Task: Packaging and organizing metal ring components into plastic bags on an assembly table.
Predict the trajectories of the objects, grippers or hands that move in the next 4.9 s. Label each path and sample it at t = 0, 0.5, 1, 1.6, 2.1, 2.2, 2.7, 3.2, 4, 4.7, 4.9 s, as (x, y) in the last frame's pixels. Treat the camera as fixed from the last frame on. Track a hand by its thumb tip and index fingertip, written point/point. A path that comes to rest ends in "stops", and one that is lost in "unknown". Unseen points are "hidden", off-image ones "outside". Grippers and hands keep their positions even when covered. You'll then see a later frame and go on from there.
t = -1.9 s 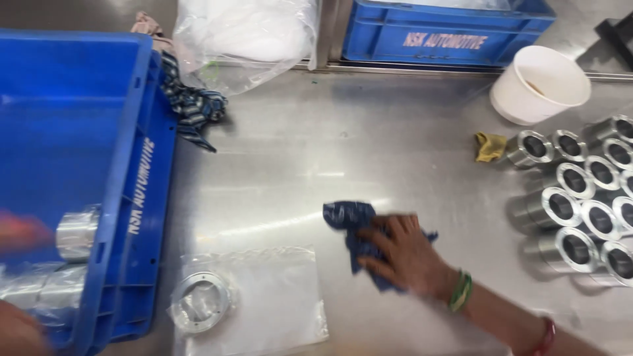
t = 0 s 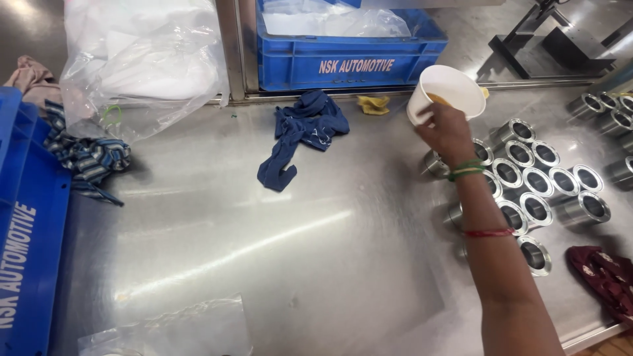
white plastic cup: (445, 99) (436, 116) stops
flanged metal ring: (490, 259) (490, 259) (469, 262) (442, 299) (345, 325) (290, 340) (246, 338) (244, 343) (304, 267) (315, 228) (315, 228)
flanged metal ring: (475, 219) (475, 219) (449, 225) (414, 260) (414, 260) (414, 260) (414, 260) (414, 260) (414, 260) (414, 262) (334, 315)
flanged metal ring: (433, 163) (433, 163) (414, 166) (366, 178) stops
flanged metal ring: (509, 218) (509, 218) (481, 227) (456, 264) stops
flanged metal ring: (489, 185) (489, 185) (452, 193) (416, 220) stops
flanged metal ring: (480, 152) (480, 152) (447, 163) (402, 184) stops
flanged metal ring: (517, 154) (517, 154) (483, 157) (426, 175) stops
clear plastic bag: (173, 331) (173, 331) (173, 331) (173, 331) outside outside outside (268, 337) (305, 265) (315, 228) (315, 228)
right hand: (417, 127)/(423, 116) (482, 155)/(487, 141) (440, 168)/(454, 148) (465, 237)/(492, 228) (327, 351)/(351, 280) outside/(301, 288) outside/(239, 309) (287, 332)/(279, 320) (310, 244)/(313, 224) (379, 278)/(425, 233) (320, 339)/(337, 275)

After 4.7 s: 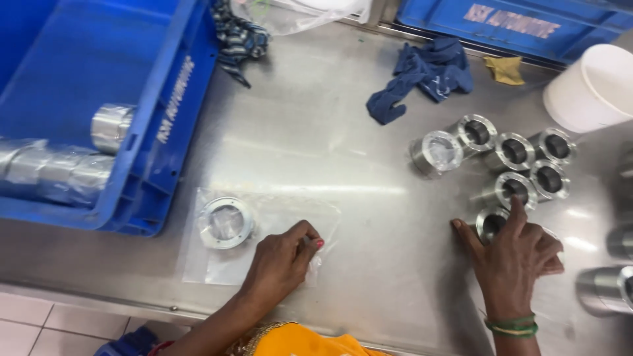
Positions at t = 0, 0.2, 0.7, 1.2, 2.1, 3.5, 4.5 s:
flanged metal ring: (493, 225) (401, 241) (324, 232) (345, 234) (416, 204) (369, 158) (369, 158)
flanged metal ring: (474, 133) (474, 133) (474, 133) (474, 133) (474, 133) (310, 231) (346, 215)
clear plastic bag: (272, 237) (268, 238) (286, 234) (370, 233) (415, 205) (368, 159) (368, 159)
clear plastic bag: hidden hidden hidden hidden (258, 236) (272, 236) (347, 227)
left hand: (318, 241)/(311, 241) (322, 243)/(315, 245) (303, 232)/(295, 229) (344, 262)/(336, 214) (313, 285)/(298, 245) (276, 230)/(269, 234) (338, 239)/(323, 203)
right hand: (451, 229)/(518, 202) (383, 255)/(416, 209) (330, 224)/(344, 207) (372, 235)/(378, 237) (408, 189)/(419, 175) (297, 223)/(317, 196) (356, 241)/(355, 227)

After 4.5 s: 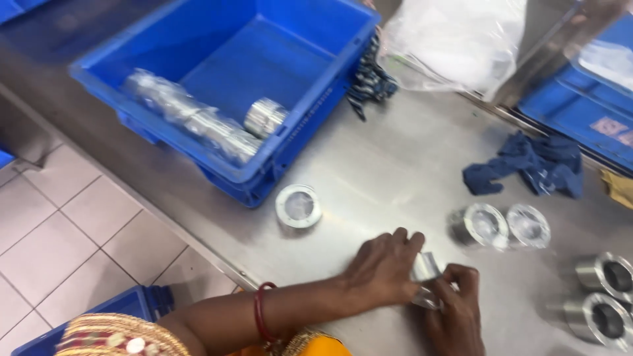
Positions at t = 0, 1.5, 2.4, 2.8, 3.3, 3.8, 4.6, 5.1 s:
metal ring in clear wrap: (298, 207) (353, 233) (378, 227) (388, 230) (380, 232) (382, 276) (216, 81) (219, 95)
flanged metal ring: (527, 226) (527, 226) (423, 198) (397, 223) (404, 240) (396, 283) (203, 69) (227, 83)
flanged metal ring: (480, 225) (466, 240) (476, 270) (458, 268) (465, 268) (426, 296) (242, 85) (261, 119)
flanged metal ring: (425, 270) hidden (458, 278) (441, 277) (437, 268) (412, 289) (232, 83) (251, 111)
clear plastic bag: (527, 226) (527, 226) (423, 198) hidden hidden hidden hidden hidden
clear plastic bag: (480, 225) (466, 240) (476, 272) hidden hidden hidden hidden hidden
clear plastic bag: (425, 282) hidden (459, 285) (444, 284) (438, 280) hidden hidden hidden
left hand: (415, 289)/(411, 248) (343, 260)/(363, 222) (355, 199)/(376, 152) (386, 263)/(407, 210) (394, 269)/(399, 222) (366, 294)/(394, 254) (206, 99)/(240, 70) (242, 125)/(260, 101)
right hand: (424, 300)/(428, 285) (454, 272)/(465, 219) (404, 228)/(405, 186) (423, 285)/(422, 210) (431, 295)/(438, 258) (406, 317)/(413, 247) (227, 114)/(253, 70) (255, 127)/(258, 109)

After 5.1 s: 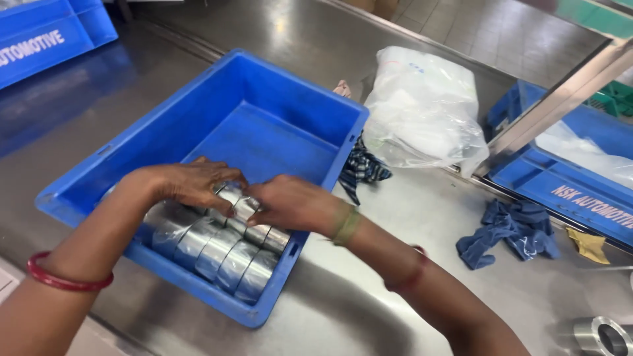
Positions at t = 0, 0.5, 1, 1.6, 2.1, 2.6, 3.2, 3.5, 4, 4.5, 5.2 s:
metal ring in clear wrap: (206, 194) (191, 175) stops
flanged metal ring: (228, 200) hidden hidden hidden hidden hidden hidden hidden (205, 181) stops
flanged metal ring: (243, 209) hidden hidden hidden hidden hidden hidden hidden (222, 188) stops
stack of clear plastic bags: hidden hidden hidden hidden hidden hidden (419, 139) (463, 191) (529, 295) (495, 355) outside
left hand: (232, 221)/(246, 187) (277, 197)/(273, 175) (266, 188)/(262, 165) (264, 192)/(262, 171) (265, 193)/(263, 173) (267, 191)/(267, 174) (265, 189)/(263, 169) (280, 196)/(275, 178) (414, 304)/(431, 293) outside/(440, 330) outside/(411, 342)
right hand: (249, 225)/(248, 201) (426, 143)/(427, 134) (414, 146)/(427, 139) (419, 134)/(425, 115) (423, 127)/(423, 105) (415, 119)/(419, 100) (421, 140)/(417, 137) (460, 198)/(467, 186) (555, 306)/(550, 257) (514, 347)/(509, 317) outside/(507, 346)

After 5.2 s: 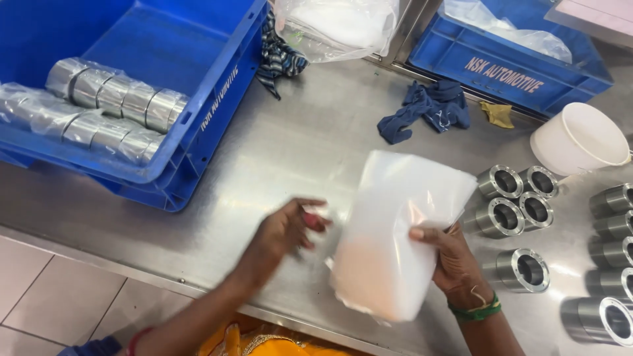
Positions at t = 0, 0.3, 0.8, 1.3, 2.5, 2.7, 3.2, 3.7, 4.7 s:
flanged metal ring: (522, 270) (522, 270) (522, 270) (522, 270) (371, 252) (373, 240) (368, 237) (360, 248) (359, 222)
stack of clear plastic bags: (398, 232) (358, 271) (313, 195) (298, 220) (292, 231) stops
clear plastic bag: hidden hidden hidden hidden (327, 263) (330, 261) (347, 252) (364, 241) (361, 225)
left hand: (318, 222)/(326, 211) (346, 224)/(346, 205) (306, 181)/(308, 165) (352, 261)/(338, 249) (351, 246)/(345, 251) (345, 238)/(342, 245) (346, 226)/(339, 239) (364, 219)/(360, 220) (385, 270)/(372, 237)
right hand: (413, 232)/(412, 203) (376, 259)/(359, 225) (368, 228)/(362, 205) (482, 217)/(484, 199) (378, 258)/(376, 232) (371, 237)/(383, 232) (376, 210)/(377, 234) (327, 263)/(341, 227) (372, 220)/(382, 201)

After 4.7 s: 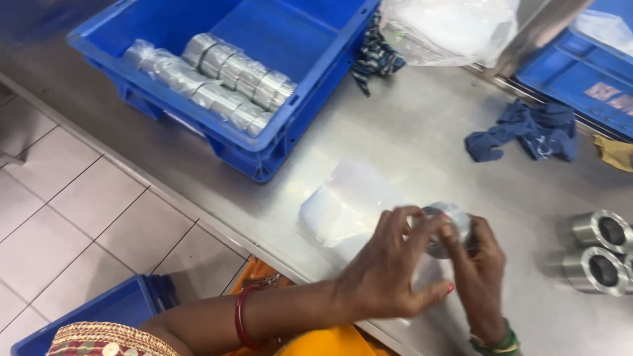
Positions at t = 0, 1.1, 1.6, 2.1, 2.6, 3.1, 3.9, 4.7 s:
flanged metal ring: (444, 228) (353, 182) stops
flanged metal ring: (596, 270) (596, 270) (557, 246) (447, 264) (516, 285) (463, 257) (473, 288) (497, 194)
flanged metal ring: (603, 230) (603, 230) (603, 230) (603, 230) (603, 230) (603, 230) (603, 230) (572, 238)
clear plastic bag: (442, 232) (353, 182) stops
clear plastic bag: hidden hidden (392, 249) (404, 259) (513, 279) (459, 275) (468, 282) (504, 195)
left hand: (450, 285)/(440, 248) (396, 277)/(392, 272) (414, 258)/(405, 256) (419, 251)/(406, 256) (506, 275)/(498, 273) (439, 255)/(438, 235) (459, 293)/(453, 270) (386, 262)/(376, 259)
right hand: (438, 232)/(452, 215) (586, 240)/(611, 239) (515, 244)/(564, 232) (446, 260)/(449, 248) (451, 275)/(463, 260) (456, 280)/(449, 272) (484, 272)/(475, 249) (541, 232)/(586, 223)

